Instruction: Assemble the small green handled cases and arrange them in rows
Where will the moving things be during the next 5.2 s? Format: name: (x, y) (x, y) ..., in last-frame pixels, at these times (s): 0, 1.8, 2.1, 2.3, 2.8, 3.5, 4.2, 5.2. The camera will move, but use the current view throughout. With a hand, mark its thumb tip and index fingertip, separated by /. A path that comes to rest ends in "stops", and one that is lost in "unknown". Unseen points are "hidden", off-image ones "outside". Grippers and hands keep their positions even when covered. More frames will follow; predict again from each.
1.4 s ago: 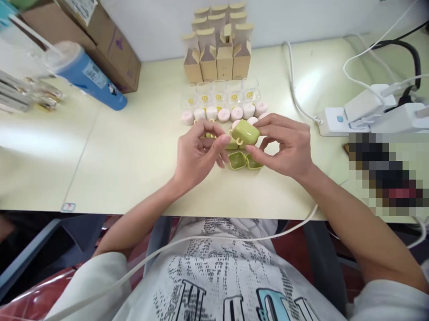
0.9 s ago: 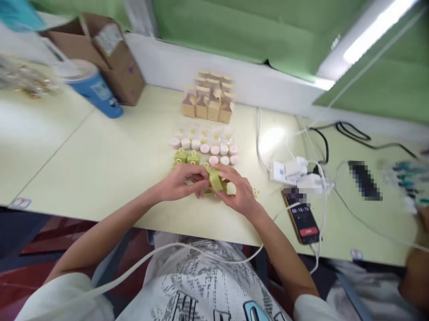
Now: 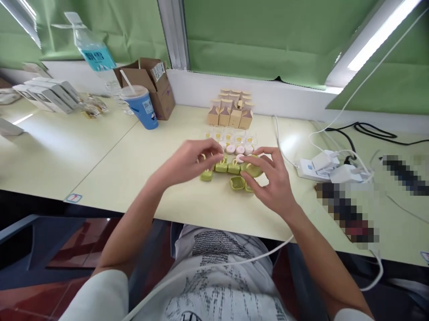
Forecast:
small green case: (253, 169) (219, 176) (219, 176) (219, 176) (219, 176) hidden hidden hidden
small green case: (237, 184) (237, 184) (237, 184) (237, 184) (237, 184) (243, 187) (245, 180) (244, 180)
yellow loop handle: hidden (286, 186) (286, 184) (284, 180) (285, 174) (263, 171) (250, 182) hidden
right hand: (243, 174)/(239, 160) (287, 187)/(283, 182) (290, 186)/(282, 184) (287, 185)/(280, 183) (290, 172)/(283, 176) (265, 174)/(265, 176) (252, 180)/(247, 190) (249, 183)/(242, 186)

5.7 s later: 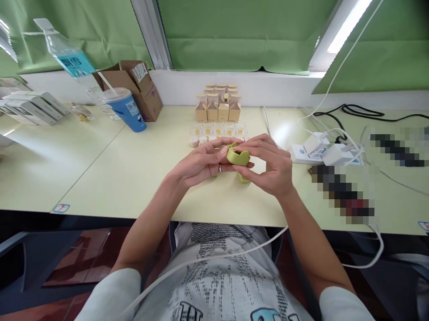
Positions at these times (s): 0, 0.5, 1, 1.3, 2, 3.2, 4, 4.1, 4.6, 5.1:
small green case: (238, 156) (237, 150) (236, 148) (238, 149) (233, 156) (230, 155) (230, 157) (230, 158) (232, 152) (233, 154)
left hand: (235, 152)/(241, 143) (235, 149)/(235, 146) (234, 140)/(231, 152) (235, 141)/(234, 152) (232, 138)/(243, 145) (232, 139)/(241, 144) (239, 147)/(243, 150) (240, 148)/(243, 151) (235, 140)/(238, 150) (237, 143)/(235, 154)
right hand: (233, 163)/(231, 153) (233, 162)/(238, 153) (233, 161)/(236, 143) (235, 162)/(239, 146) (238, 158)/(237, 152) (241, 156)/(234, 157) (238, 160)/(226, 165) (236, 160)/(225, 166) (243, 161)/(234, 152) (235, 161)/(230, 154)

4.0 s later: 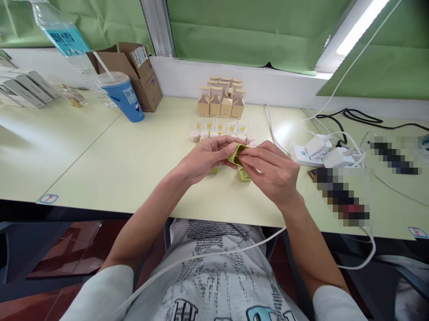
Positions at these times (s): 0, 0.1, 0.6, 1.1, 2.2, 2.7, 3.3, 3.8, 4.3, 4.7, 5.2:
small green case: (237, 154) (237, 155) (246, 147) (243, 152) (252, 151) (252, 152) (233, 172) (230, 170) (227, 167) stops
yellow loop handle: (242, 149) (242, 149) (242, 147) hidden hidden (244, 156) hidden hidden hidden (224, 160) hidden
yellow loop handle: hidden hidden hidden hidden hidden hidden hidden (276, 173) (276, 173) (270, 165) (271, 146)
left hand: (247, 144)/(249, 147) (248, 145)/(249, 148) (243, 136)/(244, 147) (246, 139)/(240, 151) (238, 153)/(233, 160) (237, 154)/(232, 160) (222, 160)/(224, 164) (218, 158)/(221, 163) (219, 167)/(225, 161) (240, 186)/(243, 181) (238, 176)/(249, 170)
right hand: (242, 157)/(230, 162) (241, 157)/(229, 163) (249, 160)/(240, 149) (240, 158)/(236, 151) (248, 142)/(244, 140) (253, 140)/(247, 145) (238, 165)/(239, 172) (231, 173)/(230, 178) (278, 164)/(277, 164) (273, 168)/(266, 163) (268, 149)/(267, 146)

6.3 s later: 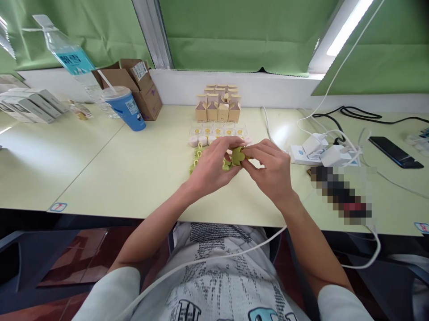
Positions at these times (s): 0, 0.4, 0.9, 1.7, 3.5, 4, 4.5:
small green case: (237, 156) (235, 154) (236, 154) (244, 158) (245, 176) (239, 169) (238, 170)
yellow loop handle: (238, 145) (229, 143) (240, 144) (236, 157) (246, 171) (240, 163) (239, 164)
left hand: (239, 163)/(243, 145) (243, 151)/(235, 145) (247, 153)/(235, 145) (247, 156)/(231, 168) (194, 161)/(181, 121) unknown
right hand: (243, 153)/(236, 158) (242, 160)/(231, 150) (242, 161)/(234, 160) (238, 166)/(235, 150) (239, 181)/(241, 172) (239, 175)/(236, 164) (243, 161)/(241, 157)

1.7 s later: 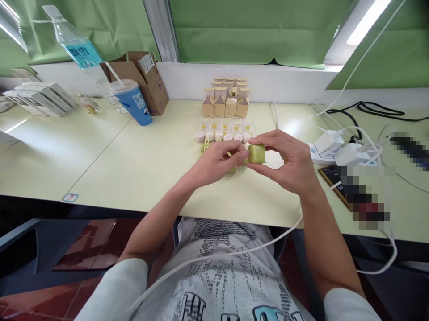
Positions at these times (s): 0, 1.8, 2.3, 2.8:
small green case: (256, 154) (253, 173) (247, 166) (246, 167)
yellow loop handle: (247, 153) (254, 168) (248, 160) (247, 161)
left hand: (258, 152)/(241, 164) (202, 156)/(189, 115) unknown
right hand: (247, 162)/(245, 145) (247, 178)/(249, 169) (247, 172)/(243, 161) (252, 158)/(249, 154)

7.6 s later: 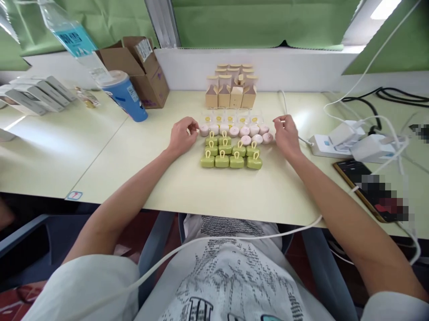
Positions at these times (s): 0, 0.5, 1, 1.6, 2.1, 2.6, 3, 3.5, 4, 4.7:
small green case: (254, 163) (254, 163) (254, 163) (252, 166) (268, 128) (251, 132) (244, 141) (244, 144) (245, 148) (239, 147)
rounded pink case: (204, 130) (204, 131) (199, 133) (189, 123) (202, 126) (216, 131) (229, 145) (230, 145) (230, 149) (229, 152)
left hand: (192, 133)/(196, 132) (198, 135)/(203, 127) (201, 138)/(202, 130) (192, 118)/(194, 123) (206, 120)/(207, 119) (223, 148)/(220, 116) (234, 163)/(231, 138) (234, 166)/(227, 139) (234, 168)/(223, 141) (237, 166)/(230, 145)
right hand: (275, 124)/(270, 125) (256, 141)/(246, 142) (252, 149)/(249, 150) (243, 164)/(254, 164) (272, 129)/(261, 116) (249, 141)/(252, 121) (240, 156)/(242, 133) (238, 160)/(236, 135) (236, 161)/(231, 140) (238, 157)/(228, 137)

